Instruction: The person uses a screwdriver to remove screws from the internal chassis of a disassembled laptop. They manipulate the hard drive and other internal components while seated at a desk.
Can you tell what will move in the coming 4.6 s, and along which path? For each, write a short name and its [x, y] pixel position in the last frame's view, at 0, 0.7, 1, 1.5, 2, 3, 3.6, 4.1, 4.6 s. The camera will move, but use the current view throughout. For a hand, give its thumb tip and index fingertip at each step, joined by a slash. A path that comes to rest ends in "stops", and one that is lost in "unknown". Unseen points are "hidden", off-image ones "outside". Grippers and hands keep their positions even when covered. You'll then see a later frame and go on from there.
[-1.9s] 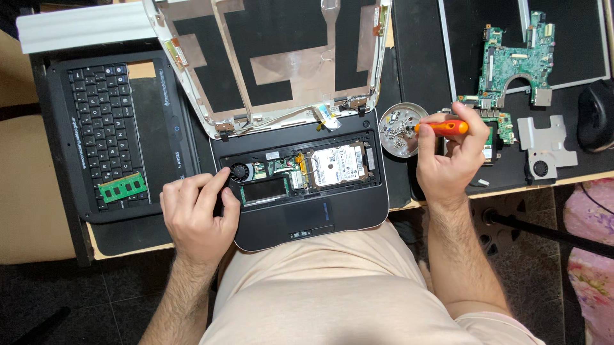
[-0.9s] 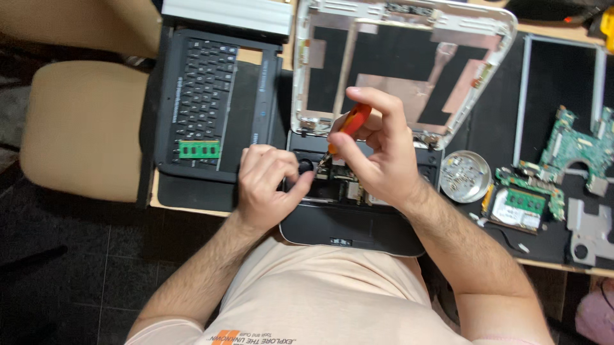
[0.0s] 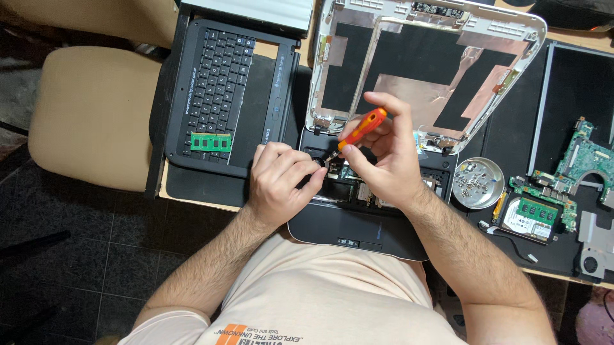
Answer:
orange and red screwdriver: [359, 132] [357, 137] [352, 139] [346, 151] [344, 152] [346, 139] [334, 138] [330, 140] [319, 149]
left hand: [324, 165]/[320, 168] [318, 160]/[321, 158] [318, 159]/[321, 159] [319, 160]/[320, 160] [319, 159]/[319, 158] [314, 167]/[306, 161] [319, 179]/[308, 158] stops
right hand: [344, 146]/[369, 95] [342, 149]/[367, 101] [338, 153]/[359, 107] [330, 157]/[346, 127] [330, 157]/[343, 131] [335, 148]/[352, 115] [326, 145]/[334, 116] [325, 147]/[330, 123] [318, 151]/[310, 131]

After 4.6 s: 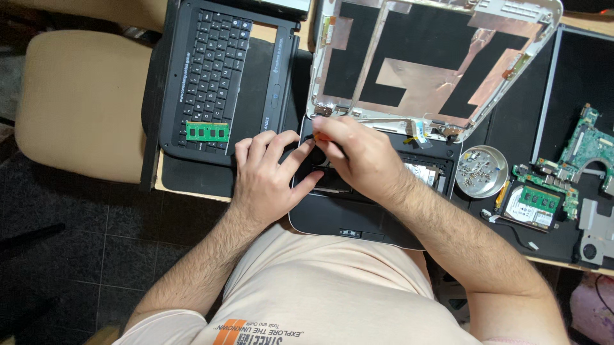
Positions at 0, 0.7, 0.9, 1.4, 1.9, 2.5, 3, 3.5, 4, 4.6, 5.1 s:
orange and red screwdriver: [321, 137] [314, 137] [312, 137] [312, 130] [318, 130] [313, 133] [315, 131] [365, 172] [416, 213] [425, 216] [516, 200]
left hand: [321, 170]/[310, 143] [322, 168]/[307, 150] [322, 169]/[309, 148] [322, 169]/[313, 146] [322, 168]/[312, 148] [322, 168]/[312, 146] [322, 168]/[312, 147] [327, 178]/[314, 142] [337, 168]/[314, 149] [386, 202]/[378, 199] [385, 197]/[378, 194]
right hand: [319, 140]/[312, 119] [309, 131]/[303, 115] [315, 132]/[303, 113] [315, 130]/[311, 119] [310, 138]/[317, 122] [312, 134]/[317, 129] [314, 136]/[316, 124] [324, 145]/[323, 133] [398, 222]/[443, 201] [409, 225]/[454, 203] [491, 198]/[553, 201]

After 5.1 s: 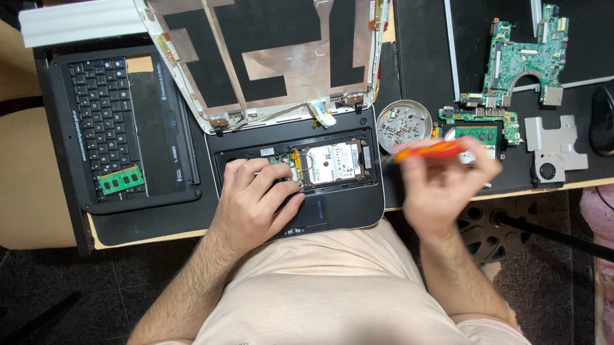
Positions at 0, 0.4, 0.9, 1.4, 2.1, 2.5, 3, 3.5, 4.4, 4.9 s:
orange and red screwdriver: [428, 151] [434, 125] [435, 125] [441, 121] [419, 131] [342, 152] [334, 157] [333, 163] [326, 180] [322, 186]
left hand: [303, 191]/[297, 189] [302, 190]/[298, 189] [302, 189]/[298, 189] [301, 192]/[294, 191] [298, 191]/[291, 192] [295, 189]/[282, 175] [295, 190]/[289, 183] [288, 189]/[286, 193] [295, 191]/[285, 194] [294, 189]/[286, 193]
right hand: [407, 156]/[460, 142] [419, 129]/[465, 117] [420, 129]/[463, 117] [430, 124]/[471, 113] [407, 135]/[457, 113] [331, 168]/[368, 127] [323, 172]/[356, 134] [320, 181]/[361, 137] [313, 192]/[350, 164] [312, 196]/[346, 179]

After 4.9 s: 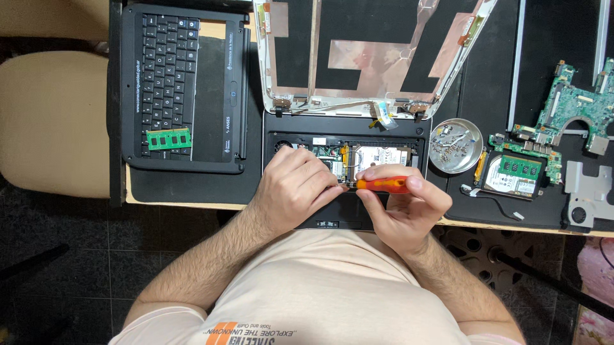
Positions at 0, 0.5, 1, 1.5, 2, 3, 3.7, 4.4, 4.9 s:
orange and red screwdriver: [380, 184] [375, 186] [378, 182] [393, 173] [333, 172] [285, 170] [270, 179] stops
left hand: [347, 182]/[336, 184] [345, 181]/[334, 183] [350, 185]/[335, 181] [303, 178]/[299, 184] [267, 188]/[265, 190] stops
right hand: [363, 192]/[411, 181] [359, 194]/[404, 181] [363, 190]/[412, 175] [377, 182]/[431, 162] [324, 184]/[358, 156] [283, 179]/[287, 155] [276, 182]/[269, 173] stops

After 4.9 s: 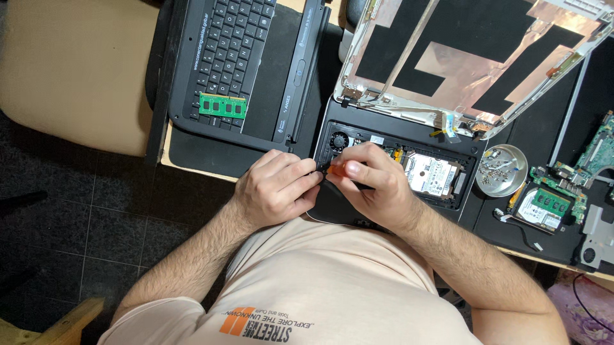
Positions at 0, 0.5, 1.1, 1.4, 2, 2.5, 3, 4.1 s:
right hand: [334, 173]/[345, 164] [329, 179]/[338, 161] [336, 174]/[342, 160] [335, 176]/[346, 168] [331, 176]/[333, 168] [329, 179]/[333, 178] [329, 179]/[339, 170] [331, 177]/[334, 173]

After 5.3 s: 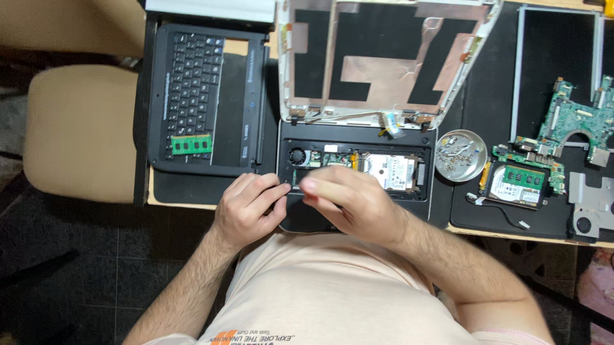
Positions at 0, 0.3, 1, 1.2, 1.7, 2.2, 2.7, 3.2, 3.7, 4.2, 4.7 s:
orange and red screwdriver: [306, 190] [388, 201] [519, 188] [514, 176] [504, 170] [485, 172] [410, 164] [404, 174] [398, 170] [376, 174] [372, 175]
left hand: [286, 192]/[289, 190] [320, 188]/[316, 188] [363, 184]/[353, 190] [363, 184]/[353, 190] [363, 183]/[352, 189] [363, 184]/[355, 180] [363, 180]/[360, 176] [364, 182]/[360, 179] [339, 182]/[335, 182] [339, 190]/[333, 192] [338, 191]/[332, 193]
right hand: [307, 196]/[299, 184] [373, 209]/[399, 182] [495, 187]/[556, 186] [493, 174]/[546, 177] [487, 167]/[529, 169] [468, 174]/[526, 172] [396, 175]/[439, 152] [389, 183]/[438, 162] [382, 179]/[423, 157] [365, 185]/[394, 162] [362, 186]/[388, 164]

